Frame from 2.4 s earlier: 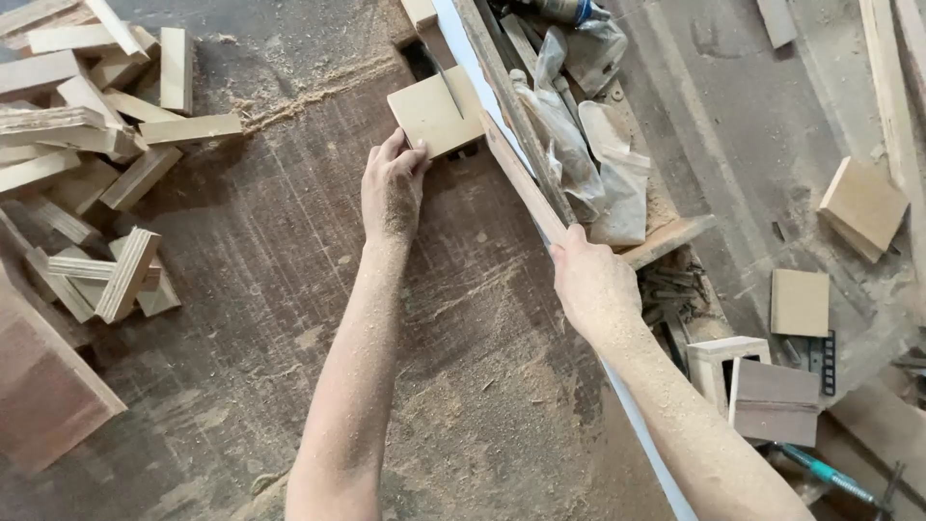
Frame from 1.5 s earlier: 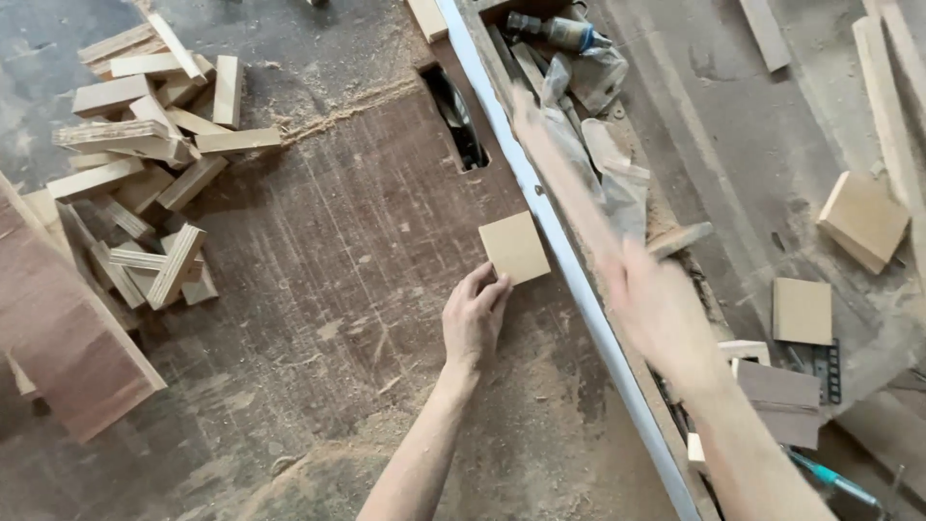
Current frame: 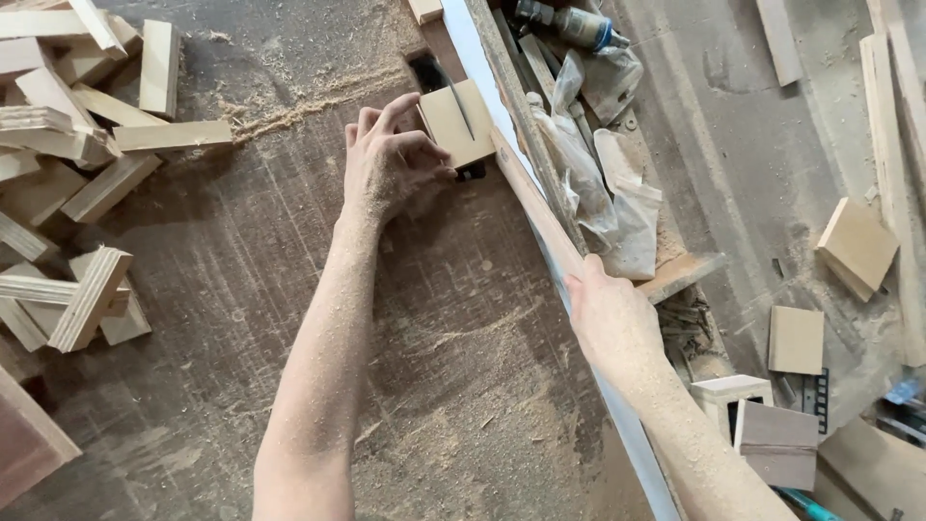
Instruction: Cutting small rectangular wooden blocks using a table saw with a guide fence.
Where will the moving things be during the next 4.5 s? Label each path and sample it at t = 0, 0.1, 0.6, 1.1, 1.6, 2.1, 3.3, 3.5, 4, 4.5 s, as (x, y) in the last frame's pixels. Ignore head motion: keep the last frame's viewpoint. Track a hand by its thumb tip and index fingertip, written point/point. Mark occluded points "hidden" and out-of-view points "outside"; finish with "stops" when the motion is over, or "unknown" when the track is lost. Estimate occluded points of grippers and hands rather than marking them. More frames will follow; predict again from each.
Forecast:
wooden push stick: (540, 210) (532, 198) (485, 70) (613, 355) (581, 311) (556, 248) (535, 197) (523, 175) (683, 126) hidden
small square plywood piece: (454, 124) (449, 112) (447, 292) (536, 260) (514, 218) (490, 163) (457, 113) (421, 127) outside outside
small rectangular wooden block: hidden hidden hidden hidden hidden hidden hidden (457, 83) (413, 30) (413, 30)
left hand: (446, 175)/(443, 151) (446, 163)/(438, 145) (451, 344)/(418, 299) (537, 303)/(519, 288) (519, 255)/(499, 245) (447, 199)/(440, 194) (451, 123)/(437, 133) (422, 137)/(410, 147) outside outside
right hand: (572, 282)/(591, 290) (567, 268)/(583, 275) (523, 131)/(536, 133) (652, 443)/(670, 434) (613, 386)/(629, 386) (584, 323)/(602, 328) (558, 272)/(582, 277) (545, 240)/(566, 247) (710, 255)/(699, 270) unknown

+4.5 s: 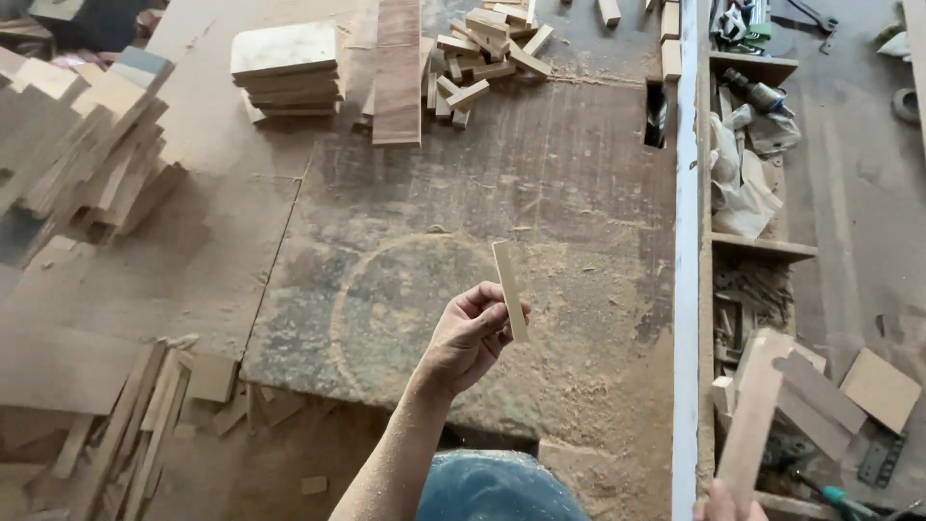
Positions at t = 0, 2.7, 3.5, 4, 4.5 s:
wooden push stick: hidden (673, 386) (733, 366) (681, 297) (681, 244)
long plywood board: (398, 69) (534, 244) (557, 219) (557, 222) (559, 192)
left hand: (505, 306)/(506, 302) (428, 225)/(446, 233) (493, 200)/(467, 186) (579, 238)/(596, 197) (581, 206)/(596, 176)

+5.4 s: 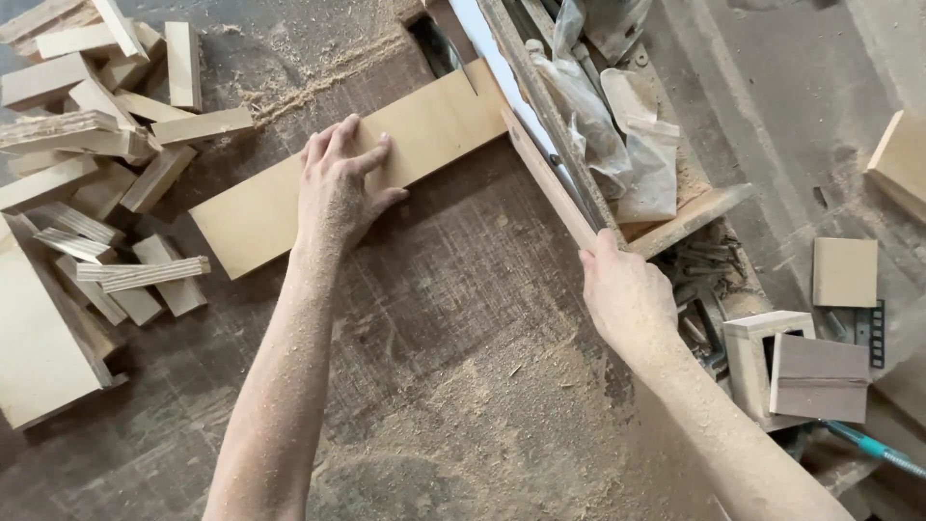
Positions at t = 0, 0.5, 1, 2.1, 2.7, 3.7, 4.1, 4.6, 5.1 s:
wooden push stick: (551, 185) (507, 104) (565, 101) (556, 192) (496, 75) (603, 269) (567, 199) (535, 141) (478, 23)
long plywood board: (352, 168) (319, 144) (406, 266) (365, 171) (334, 165) (425, 240) (387, 176) (349, 123) (342, 207)
small rectangular wooden block: hidden (438, 5) outside outside outside hidden hidden hidden hidden
small rectangular wooden block: hidden hidden hidden hidden hidden hidden hidden (467, 55) outside
left hand: (397, 201)/(387, 146) (373, 172)/(358, 111) (449, 289)/(437, 235) (418, 194)/(405, 141) (388, 197)/(385, 135) (473, 262)/(460, 210) (436, 202)/(425, 147) (404, 148)/(395, 90) (396, 228)/(381, 168)
right hand: (578, 260)/(599, 264) (544, 167)/(561, 171) (610, 211)/(634, 219) (591, 262)/(612, 262) (533, 138)/(551, 139) (638, 341)/(657, 347) (599, 272)/(620, 279) (569, 211)/(588, 218) (511, 85)/(535, 83)

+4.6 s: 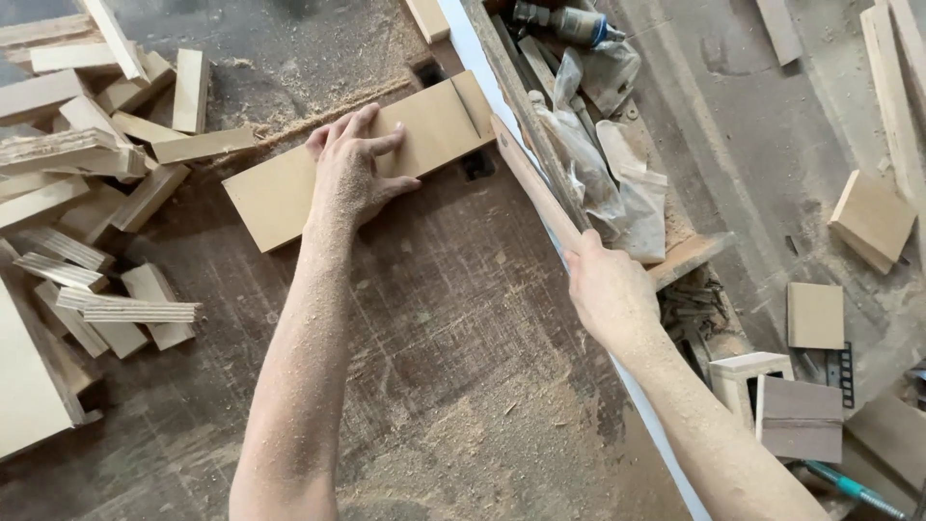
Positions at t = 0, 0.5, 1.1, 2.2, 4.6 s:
wooden push stick: (538, 188) (487, 76) (410, 11) outside outside
long plywood board: (356, 162) (346, 244) (366, 339) (363, 335) hidden
small rectangular wooden block: (475, 104) (426, 6) outside stops
left hand: (409, 188)/(403, 133) (399, 266)/(387, 208) (431, 345)/(407, 294) (422, 341)/(394, 296) unknown
right hand: (570, 257)/(588, 264) (516, 135)/(538, 134) (456, 81)/(467, 74) (286, 45)/(310, 39) outside

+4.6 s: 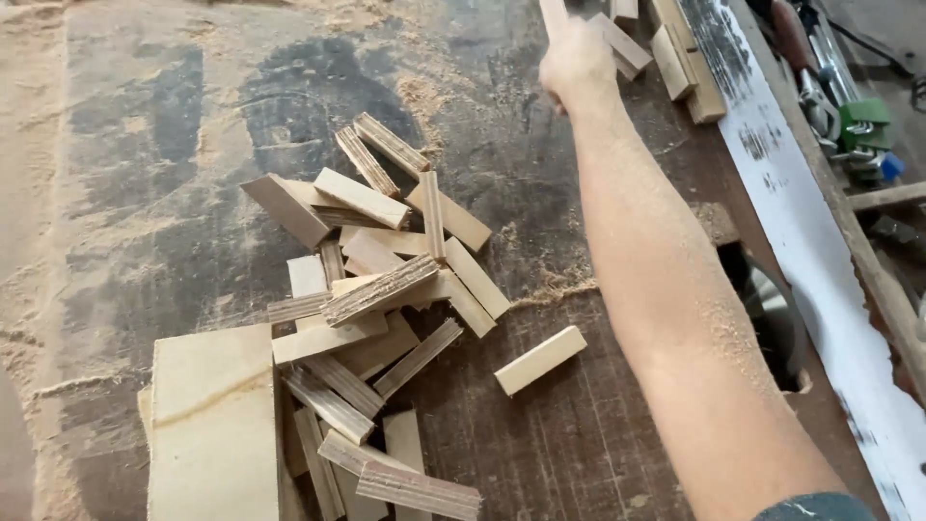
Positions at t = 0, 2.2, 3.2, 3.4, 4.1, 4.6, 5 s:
wooden push stick: (554, 17) (696, 349) outside outside outside outside outside
long plywood board: hidden outside outside outside outside (709, 450) (664, 366)
right hand: (562, 89)/(559, 55) (728, 488)/(698, 458) unknown

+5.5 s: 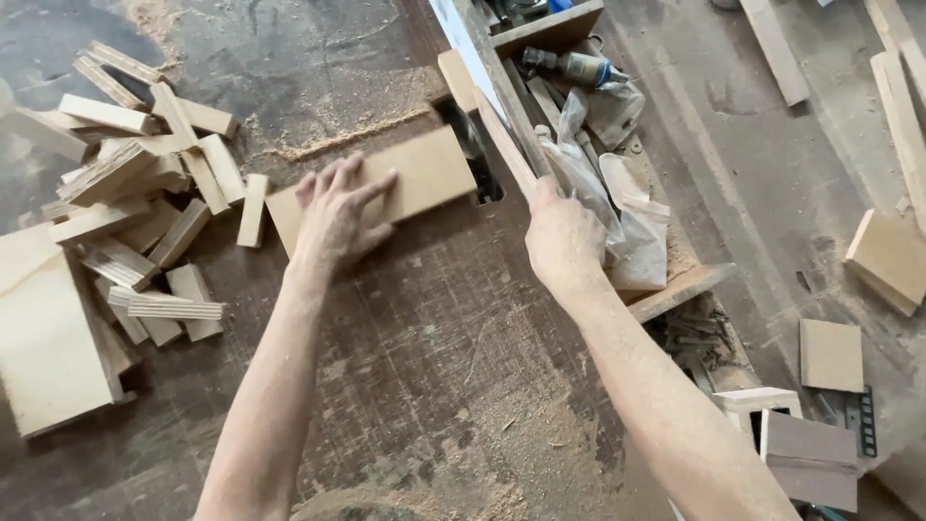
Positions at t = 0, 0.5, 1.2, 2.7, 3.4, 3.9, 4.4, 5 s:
wooden push stick: (508, 148) (607, 318) (577, 288) (710, 405) (656, 440) (641, 423) (597, 342) (558, 253)
long plywood board: (373, 191) (456, 277) (441, 237) (476, 315) (435, 343) (491, 292) (485, 274) (449, 193)
small rectangular wooden block: (459, 80) (495, 108) (495, 108) (495, 108) (495, 108) (495, 108) hidden hidden
left hand: (389, 232)/(397, 179) (469, 316)/(465, 273) (456, 279)/(455, 238) (471, 366)/(468, 316) (426, 397)/(424, 348) (482, 339)/(476, 290) (472, 326)/(471, 278) (437, 243)/(436, 196)
right hand: (543, 210)/(548, 202) (655, 402)/(656, 374) (613, 371)/(616, 350) (743, 501)/(737, 460) outside/(683, 513) (679, 511)/(679, 478) (627, 427)/(633, 401) (583, 329)/(588, 311)

